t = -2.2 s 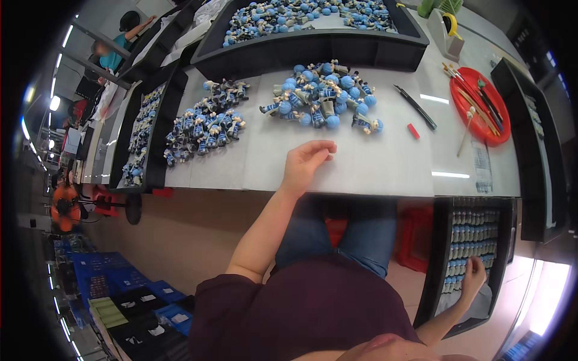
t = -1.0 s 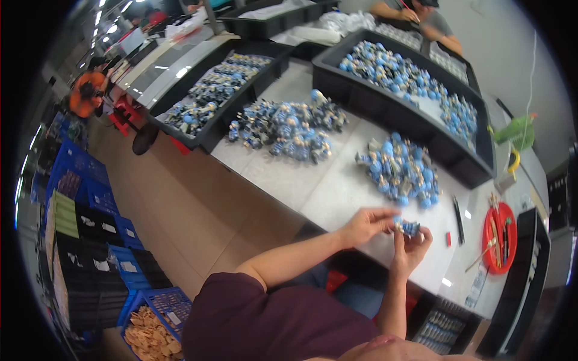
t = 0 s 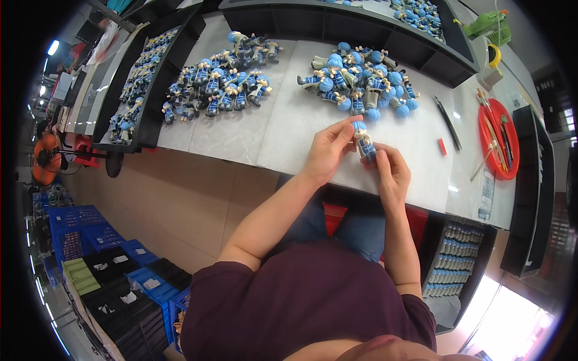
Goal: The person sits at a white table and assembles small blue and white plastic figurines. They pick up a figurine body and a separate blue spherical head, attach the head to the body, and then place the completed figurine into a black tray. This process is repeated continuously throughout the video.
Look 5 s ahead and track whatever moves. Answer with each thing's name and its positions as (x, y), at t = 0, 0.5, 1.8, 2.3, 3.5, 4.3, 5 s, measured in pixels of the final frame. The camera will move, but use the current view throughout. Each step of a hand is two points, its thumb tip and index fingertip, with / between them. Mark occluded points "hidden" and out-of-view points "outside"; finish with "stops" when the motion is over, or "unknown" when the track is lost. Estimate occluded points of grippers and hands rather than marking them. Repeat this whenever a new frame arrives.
blue-haired figurine: (315, 82) (315, 82) (309, 72) (370, 139) (362, 141) stops
left hand: (349, 126)/(361, 119) (363, 137)/(364, 117) (309, 82)/(312, 58) (362, 130)/(373, 120) (351, 124)/(363, 121) (351, 124)/(363, 120) (351, 131)/(360, 118)
right hand: (381, 152)/(373, 145) (375, 156)/(372, 147) (367, 157)/(367, 148) (361, 160)/(372, 147) (358, 163)/(370, 148) (362, 161)/(375, 145) (378, 161)/(386, 139)

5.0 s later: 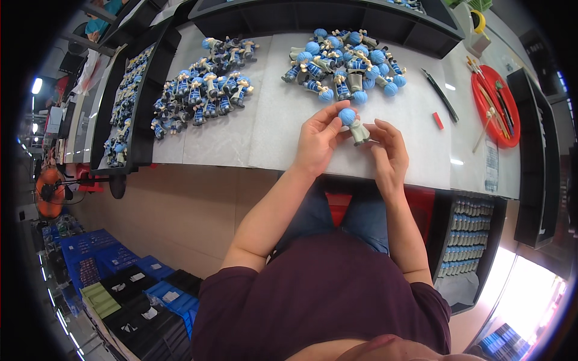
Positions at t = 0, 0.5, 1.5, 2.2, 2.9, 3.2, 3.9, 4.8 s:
blue-haired figurine: (354, 126) (355, 129) (451, 291) (434, 282) hidden hidden hidden hidden
blue-haired figurine: (385, 84) (385, 84) hidden hidden (390, 85) (396, 97) (361, 133) (357, 132)
left hand: (339, 118)/(347, 103) (339, 122)/(347, 105) (313, 110)/(322, 99) (315, 114)/(321, 102) (357, 133)/(365, 124) (357, 135)/(365, 125) (348, 123)/(354, 108) (345, 119)/(351, 108)
right hand: (372, 144)/(377, 120) (369, 138)/(371, 122) (440, 294)/(445, 292) (425, 285)/(427, 286) (400, 98)/(404, 84) (396, 104)/(404, 88) (377, 146)/(366, 131) (372, 145)/(363, 131)

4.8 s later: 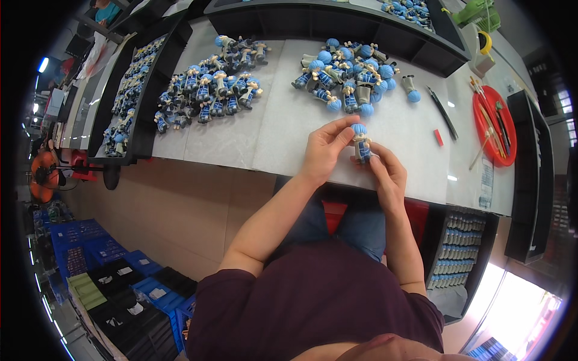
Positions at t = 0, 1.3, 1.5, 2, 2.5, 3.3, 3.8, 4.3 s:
blue-haired figurine: (361, 143) (360, 144) (362, 143) (364, 144) (358, 143) (460, 283) (420, 295) hidden
left hand: (350, 130)/(357, 119) (350, 130)/(358, 120) (349, 130)/(357, 119) (356, 134)/(359, 122) (348, 139)/(347, 110) (327, 124)/(335, 111) (326, 119)/(334, 108) (337, 135)/(343, 124)
right hand: (374, 157)/(366, 143) (368, 162)/(371, 142) (365, 164)/(377, 140) (364, 167)/(384, 142) (374, 162)/(382, 141) (456, 285)/(461, 285) (419, 299)/(423, 297) (422, 297)/(426, 297)

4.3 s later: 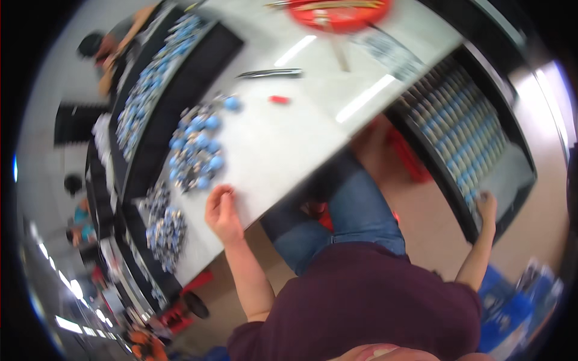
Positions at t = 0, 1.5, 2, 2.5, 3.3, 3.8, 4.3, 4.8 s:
blue-haired figurine: (226, 101) (226, 101) (214, 133) (228, 192) (226, 192) (226, 193) (219, 191) (143, 219)
small red and gray block: (279, 99) (263, 76) (254, 91) (241, 112) stops
left hand: (225, 196)/(220, 186) (242, 191)/(241, 182) (229, 191)/(235, 176) (217, 191)/(219, 178) (214, 191)/(217, 179) (214, 191)/(216, 178) (224, 191)/(207, 176) (146, 220)/(142, 222)
right hand: (478, 195)/(483, 191) (258, 77)/(256, 71) (228, 138)/(217, 122) (243, 180)/(228, 175) (240, 189)/(236, 184) (241, 190)/(236, 181) (244, 189)/(238, 174) (245, 184)/(240, 175)

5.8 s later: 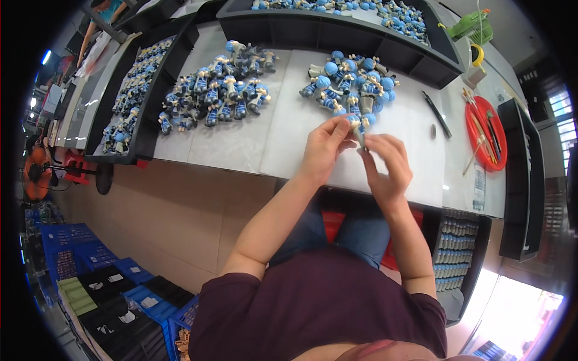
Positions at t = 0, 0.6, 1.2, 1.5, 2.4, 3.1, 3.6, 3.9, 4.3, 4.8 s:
blue-haired figurine: (358, 130) (362, 145) (360, 146) (359, 147) (365, 147) (363, 148) (360, 150) (356, 150) (351, 152) (351, 153)
left hand: (343, 122)/(353, 117) (351, 132)/(360, 124) (351, 133)/(361, 123) (349, 130)/(359, 123) (353, 137)/(360, 125) (350, 132)/(360, 126) (349, 136)/(358, 127) (347, 143)/(355, 128) (345, 148)/(348, 130) (349, 151)/(349, 133)
right hand: (367, 148)/(372, 136) (378, 156)/(369, 147) (371, 162)/(366, 149) (366, 165)/(367, 150) (368, 163)/(370, 145) (361, 168)/(370, 149) (362, 168)/(368, 150) stops

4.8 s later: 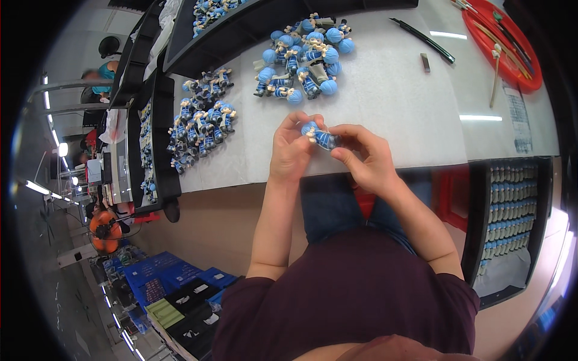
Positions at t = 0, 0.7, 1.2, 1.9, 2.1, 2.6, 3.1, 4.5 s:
blue-haired figurine: (319, 136) (321, 131) (190, 112) (169, 134) hidden hidden hidden hidden
blue-haired figurine: (284, 94) (284, 94) (284, 94) (284, 94) (282, 92) (314, 146) (328, 124) (326, 125)
left hand: (309, 138)/(307, 116) (311, 137)/(311, 109) (197, 111)/(186, 101) (168, 125)/(159, 123) (199, 128)/(189, 119) (300, 122)/(299, 109) (314, 119)/(326, 115) (305, 113)/(319, 100)
right hand: (333, 152)/(332, 131) (334, 149)/(334, 127) (340, 147)/(340, 128) (306, 126)/(298, 108) (296, 99)/(282, 87) (317, 137)/(308, 127) (333, 135)/(312, 115) (334, 140)/(337, 119)

